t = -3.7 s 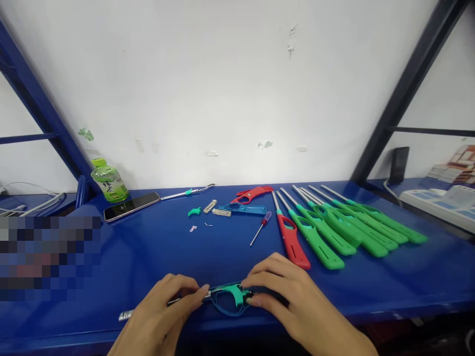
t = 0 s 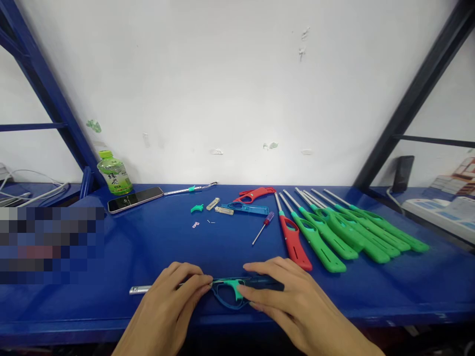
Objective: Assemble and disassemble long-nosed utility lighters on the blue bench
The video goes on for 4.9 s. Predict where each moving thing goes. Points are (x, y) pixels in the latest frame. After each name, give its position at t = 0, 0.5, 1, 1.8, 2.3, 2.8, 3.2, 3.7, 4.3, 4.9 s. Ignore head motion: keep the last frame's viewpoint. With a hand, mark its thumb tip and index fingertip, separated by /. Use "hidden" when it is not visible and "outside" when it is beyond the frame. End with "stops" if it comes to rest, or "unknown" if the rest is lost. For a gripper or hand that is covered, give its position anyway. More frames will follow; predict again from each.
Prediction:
clear fuel tank with white valve: (224, 211) (224, 211) (224, 211) (218, 210) (219, 208) (236, 234) (240, 245) (240, 239) (240, 238) (239, 232)
tiny white valve fitting: (194, 226) (194, 226) (194, 226) (194, 226) (194, 226) (196, 228) (195, 231) (195, 236) (195, 229) (217, 230)
left hand: (205, 279)/(216, 283) (203, 270)/(215, 270) (207, 211)/(203, 203) (197, 227)/(194, 224) (197, 227)/(193, 225) (201, 228)/(197, 226) (191, 228)/(194, 234) (192, 232)/(193, 239) (195, 227)/(195, 234) (214, 228)/(221, 233)
right hand: (256, 303)/(234, 295) (256, 306)/(237, 285) (249, 212)/(240, 205) (219, 215)/(215, 205) (221, 212)/(219, 208) (239, 238)/(232, 231) (239, 253)/(235, 246) (240, 245)/(236, 241) (240, 246)/(237, 242) (236, 239)/(234, 233)

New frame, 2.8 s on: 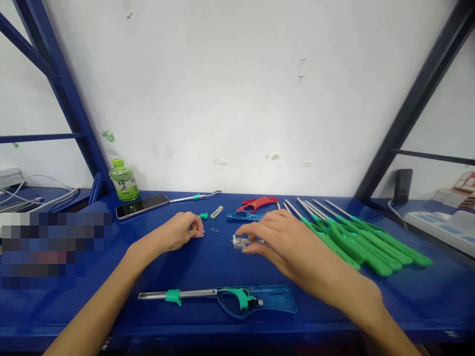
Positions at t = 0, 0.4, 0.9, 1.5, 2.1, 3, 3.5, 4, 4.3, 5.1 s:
blue long-nosed lighter body with green trigger: (225, 295) (225, 295) (225, 295) (225, 295) (225, 295) (225, 295) (225, 295) (225, 295) (225, 295) (236, 296)
clear fuel tank with white valve: (243, 241) (247, 252) (246, 247) (246, 246) (247, 240) (245, 243) (245, 244) (243, 248) (245, 244) (280, 257)
tiny white valve fitting: (203, 235) (202, 239) (202, 243) (203, 236) (228, 237) (234, 236) (235, 237) (233, 239) (235, 236) hidden
left hand: (206, 235)/(202, 233) (197, 236)/(199, 241) (199, 240)/(199, 246) (201, 235)/(201, 241) (222, 236)/(229, 240) (226, 235)/(228, 243) (221, 235)/(228, 245) (215, 234)/(225, 244) (223, 233)/(230, 241) (232, 273)/(242, 289)
right hand: (246, 245)/(239, 239) (246, 260)/(241, 253) (245, 253)/(241, 249) (246, 254)/(243, 250) (243, 247)/(240, 241) (240, 251)/(238, 246) (240, 250)/(236, 250) (239, 252)/(239, 268) (241, 249)/(237, 251) (277, 262)/(272, 266)

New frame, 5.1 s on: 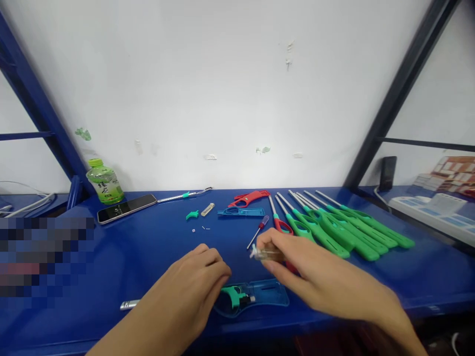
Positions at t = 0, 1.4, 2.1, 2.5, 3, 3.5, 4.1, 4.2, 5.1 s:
clear fuel tank with white valve: (266, 254) (258, 298) (263, 274) (261, 270) (255, 274) (254, 275) (254, 275) (255, 275) (250, 279)
left hand: (221, 273)/(232, 288) (212, 296)/(237, 288) (230, 276)/(241, 285) (226, 278)/(239, 282) (226, 281)/(243, 279) (227, 283)/(243, 279) (228, 282)/(241, 282) stops
right hand: (265, 259)/(262, 262) (242, 279)/(244, 282) (253, 280)/(246, 263) (258, 273)/(256, 271) (248, 278)/(248, 278) (249, 279)/(249, 279) (249, 280)/(250, 279) (248, 280)/(250, 280) (246, 282)/(244, 282)

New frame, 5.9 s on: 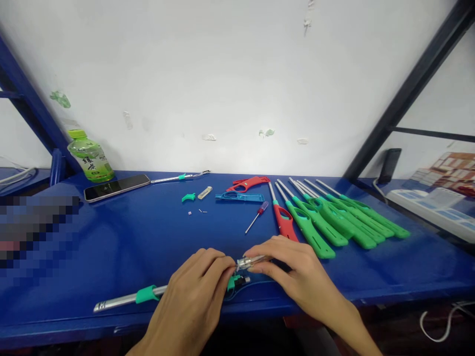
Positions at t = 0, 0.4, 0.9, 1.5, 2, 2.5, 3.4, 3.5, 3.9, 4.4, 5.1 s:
clear fuel tank with white valve: (252, 261) (251, 262) (253, 261) (254, 261) (255, 268) stops
left hand: (226, 267)/(237, 272) (226, 267)/(238, 272) (226, 268)/(239, 270) (226, 271)/(241, 264) (239, 284)/(243, 270) (241, 283)/(246, 269) (242, 285)/(248, 284) (243, 286)/(248, 285) (244, 287)/(247, 282) (241, 287)/(248, 282) (244, 286)/(249, 278)
right hand: (249, 267)/(244, 262) (248, 267)/(243, 260) (248, 263)/(245, 261) (250, 264)/(246, 262) (256, 268)/(248, 266) (261, 268)/(248, 265) (264, 269)/(247, 265) stops

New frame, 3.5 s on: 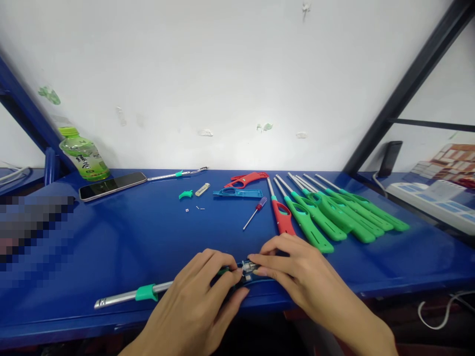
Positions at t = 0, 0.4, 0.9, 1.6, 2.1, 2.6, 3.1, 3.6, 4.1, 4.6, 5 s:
left hand: (240, 283)/(245, 282) (241, 283)/(244, 278) (238, 284)/(245, 278) (240, 283)/(246, 274) (241, 282)/(247, 279) (243, 283)/(247, 277) (237, 283)/(245, 281) (240, 281)/(248, 279) (242, 286)/(247, 280) (196, 277)/(207, 267) (188, 275)/(198, 276)
right hand: (261, 266)/(245, 261) (260, 267)/(246, 263) (260, 268)/(247, 262) (263, 267)/(247, 264) (264, 264)/(247, 263) (269, 263)/(246, 264) (272, 265)/(245, 263) (269, 265)/(243, 262) (267, 265)/(251, 258) (260, 268)/(252, 267) (259, 275)/(247, 260)

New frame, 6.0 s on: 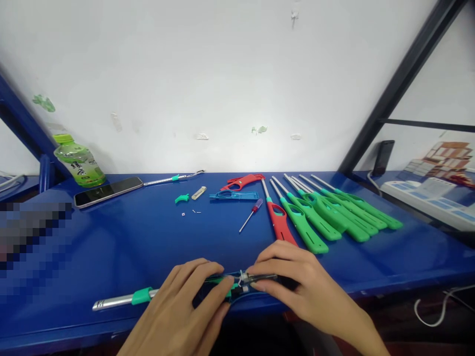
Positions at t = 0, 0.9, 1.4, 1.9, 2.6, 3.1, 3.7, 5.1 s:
blue long-nosed lighter body with green trigger: (211, 284) (210, 287) (211, 287) (207, 280) (197, 282) (197, 282) (196, 281) (199, 277)
blue handle cover half: (234, 196) (234, 196) (234, 196) (234, 196) (226, 189) (225, 259) (228, 280) (230, 275)
left hand: (216, 297)/(233, 281) (217, 301)/(239, 282) (213, 301)/(239, 284) (211, 291)/(233, 273) (160, 251)/(176, 232) (160, 284)/(194, 254) (160, 279)/(198, 271) (154, 293)/(200, 263)
right hand: (253, 284)/(243, 278) (257, 283)/(241, 283) (255, 285)/(242, 285) (268, 256)/(257, 256) (238, 195)/(237, 188) (246, 252)/(224, 249) (239, 285)/(231, 266) (240, 282)/(230, 263)

